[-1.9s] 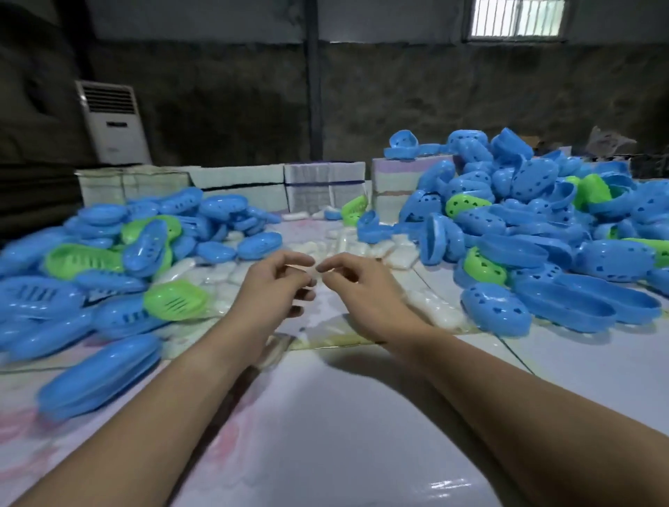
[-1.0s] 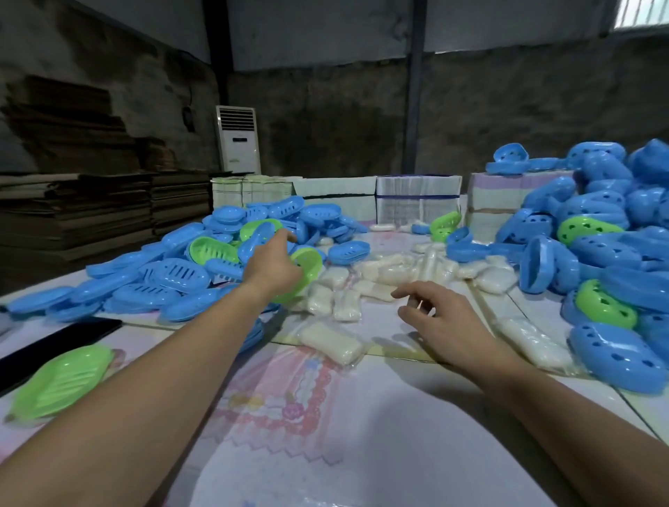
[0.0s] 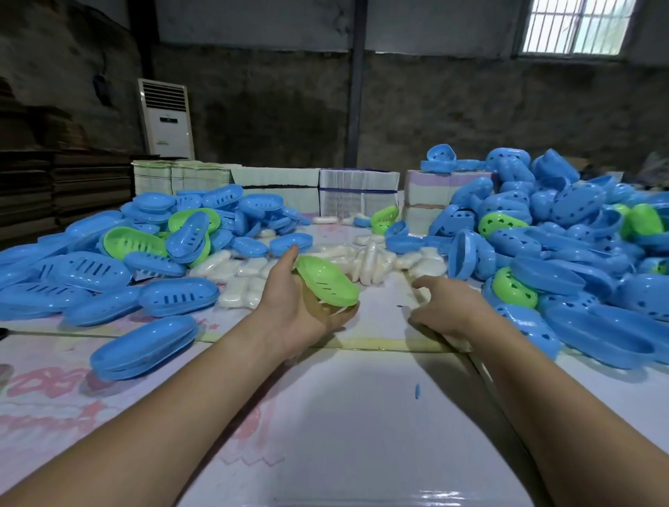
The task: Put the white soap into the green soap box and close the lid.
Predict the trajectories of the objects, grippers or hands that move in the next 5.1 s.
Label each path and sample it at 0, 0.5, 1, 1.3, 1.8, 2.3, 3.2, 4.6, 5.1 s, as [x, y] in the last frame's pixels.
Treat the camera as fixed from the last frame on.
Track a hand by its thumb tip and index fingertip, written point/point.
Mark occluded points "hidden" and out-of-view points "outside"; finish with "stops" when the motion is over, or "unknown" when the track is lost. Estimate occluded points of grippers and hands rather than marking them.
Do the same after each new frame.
green slotted soap box base: [326, 281] [356, 297] [351, 295] [352, 294] [347, 291] [345, 291] [344, 277] [338, 295] [331, 285]
wrapped white soap bar: [407, 294] [376, 274] [356, 285] [356, 282] [352, 281] [352, 281] [342, 267] [345, 292] hidden
green perforated soap box lid: [514, 289] [514, 289] [514, 289] [514, 289] [514, 289] [532, 271] [352, 259] [343, 283] [327, 281]
left hand: [302, 246]/[347, 268] [357, 259]/[360, 253] [346, 255]/[358, 251] [336, 253]/[356, 256] [325, 252]/[360, 272] [318, 250]/[359, 269] [324, 244]/[350, 251] [342, 252]/[355, 262] [334, 244]/[343, 245]
right hand: [415, 314]/[413, 281] [386, 245]/[393, 224] [353, 275]/[353, 259] [355, 269]/[349, 256] [483, 297]/[496, 286] [494, 294]/[491, 284] [354, 279]/[360, 222] [349, 267]/[349, 237] [338, 271]/[344, 233]

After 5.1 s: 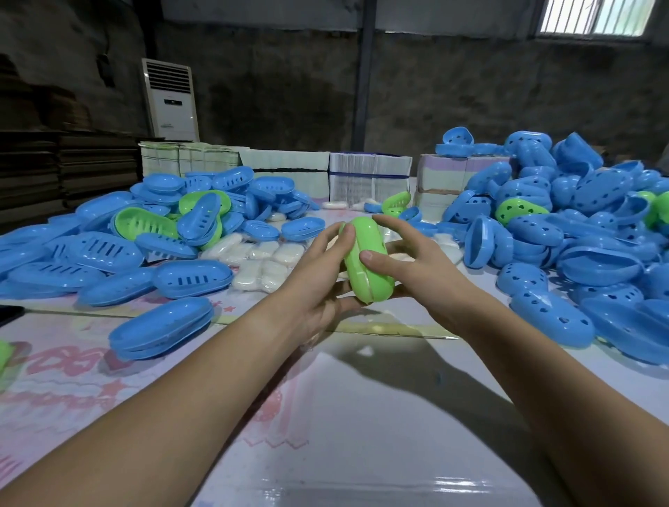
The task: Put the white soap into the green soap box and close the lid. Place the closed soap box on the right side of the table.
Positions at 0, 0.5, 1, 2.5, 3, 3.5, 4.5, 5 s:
green slotted soap box base: [358, 267] [356, 258] [359, 259] [331, 269] [348, 253] [358, 265] [378, 250] outside
green perforated soap box lid: [371, 258] [367, 252] [369, 255] [336, 268] [353, 249] [357, 260] [394, 240] outside
left hand: [355, 226]/[364, 228] [360, 226]/[357, 216] [364, 227]/[360, 216] [332, 236]/[349, 237] [344, 216]/[358, 206] [355, 224]/[359, 217] [370, 240]/[369, 205] [360, 241]/[368, 231]
right hand: [360, 254]/[365, 215] [358, 253]/[370, 203] [357, 256]/[370, 208] [340, 277]/[348, 218] [350, 258]/[369, 202] [355, 260]/[366, 212] [373, 244]/[386, 203] outside

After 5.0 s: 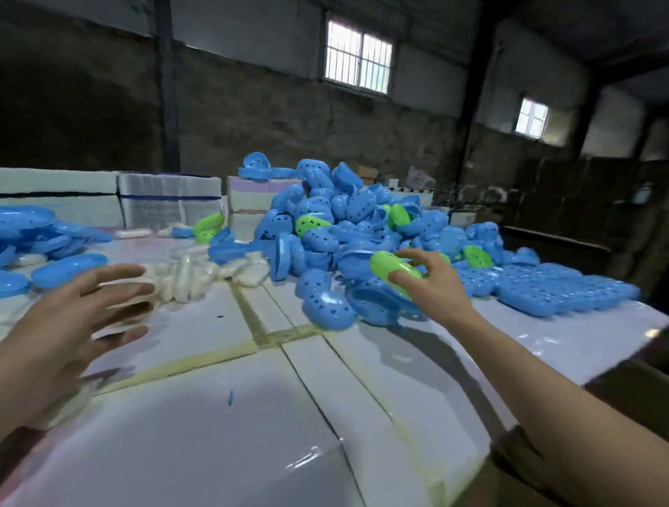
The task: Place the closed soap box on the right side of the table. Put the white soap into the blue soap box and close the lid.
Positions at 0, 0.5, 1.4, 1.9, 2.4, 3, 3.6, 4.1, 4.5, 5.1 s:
green slotted soap box base: [394, 275] [445, 287] [517, 304] hidden hidden hidden hidden hidden hidden hidden
green perforated soap box lid: [396, 269] [448, 280] [520, 295] hidden hidden hidden hidden hidden hidden hidden
blue slotted soap box base: outside outside outside outside outside outside [63, 285] [63, 284] [38, 281] [81, 294]

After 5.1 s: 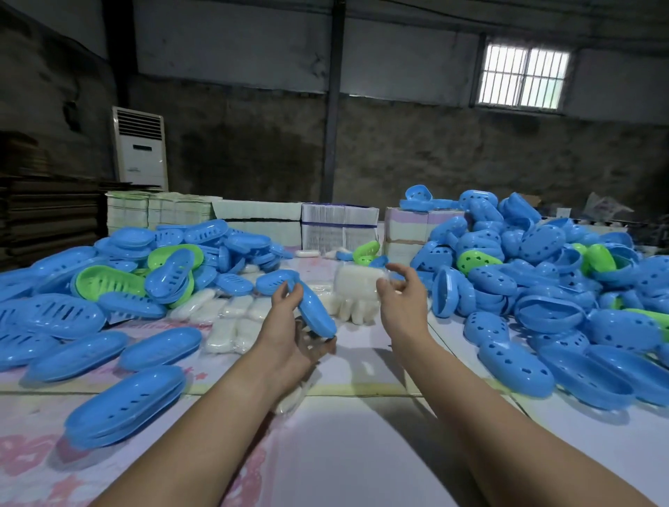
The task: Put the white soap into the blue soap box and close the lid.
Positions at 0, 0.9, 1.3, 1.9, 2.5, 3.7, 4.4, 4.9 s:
blue slotted soap box base: [314, 309] [302, 299] [315, 301] [333, 318] [335, 315] [342, 311] [339, 312] [334, 314]
wrapped white soap bar: [360, 282] [300, 285] [320, 290] [333, 307] [334, 303] hidden hidden hidden
blue perforated soap box lid: [486, 328] [486, 328] [486, 328] [447, 312] [402, 293] [349, 303] [347, 303] [342, 306]
left hand: [302, 285]/[300, 279] [304, 278]/[290, 269] [309, 276]/[303, 272] [324, 291]/[323, 284] [325, 289]/[315, 278] [356, 304]/[335, 262] [350, 296]/[339, 266] [318, 276]/[330, 267]
right hand: [385, 277]/[386, 263] [319, 293]/[308, 288] [342, 285]/[331, 280] [458, 334]/[466, 326] [395, 296]/[403, 269] [347, 317]/[355, 261] [347, 316]/[354, 263] [339, 323]/[348, 266]

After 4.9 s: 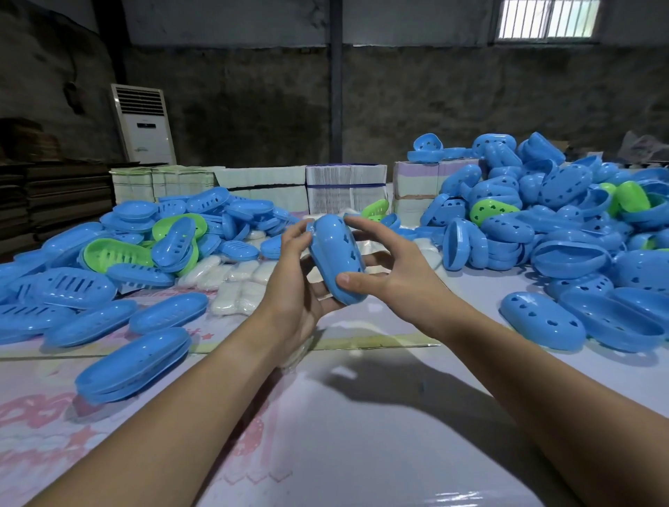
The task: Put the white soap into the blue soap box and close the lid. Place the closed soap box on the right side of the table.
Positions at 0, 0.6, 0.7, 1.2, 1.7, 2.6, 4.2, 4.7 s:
blue slotted soap box base: [326, 264] [317, 270] [315, 271] [310, 274] [310, 275] [325, 266] outside outside
blue perforated soap box lid: [339, 258] [329, 262] [331, 261] [327, 265] [324, 268] [332, 260] outside outside
left hand: [313, 230]/[326, 220] [313, 237]/[333, 225] [312, 238]/[328, 226] [313, 241]/[326, 240] [299, 224]/[344, 236] [324, 230]/[336, 219] unknown
right hand: [335, 276]/[342, 216] [332, 280]/[338, 217] [334, 279]/[339, 216] [332, 282]/[335, 220] [330, 284]/[333, 223] [338, 273]/[343, 220] outside outside

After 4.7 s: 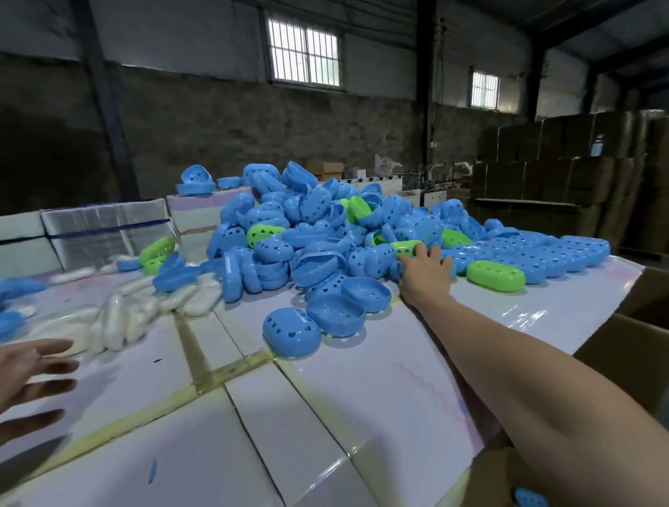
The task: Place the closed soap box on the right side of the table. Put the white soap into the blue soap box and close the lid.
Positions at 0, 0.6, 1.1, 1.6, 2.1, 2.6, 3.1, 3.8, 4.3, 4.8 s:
wrapped white soap bar: hidden hidden hidden hidden hidden hidden hidden [134, 329] outside outside
right hand: [406, 275]/[402, 260] [235, 255]/[226, 252] [55, 372]/[33, 367] [31, 411]/outside [43, 400]/[14, 400] [114, 365]/[111, 330] [100, 344]/[110, 321] [152, 332]/[138, 325] outside outside

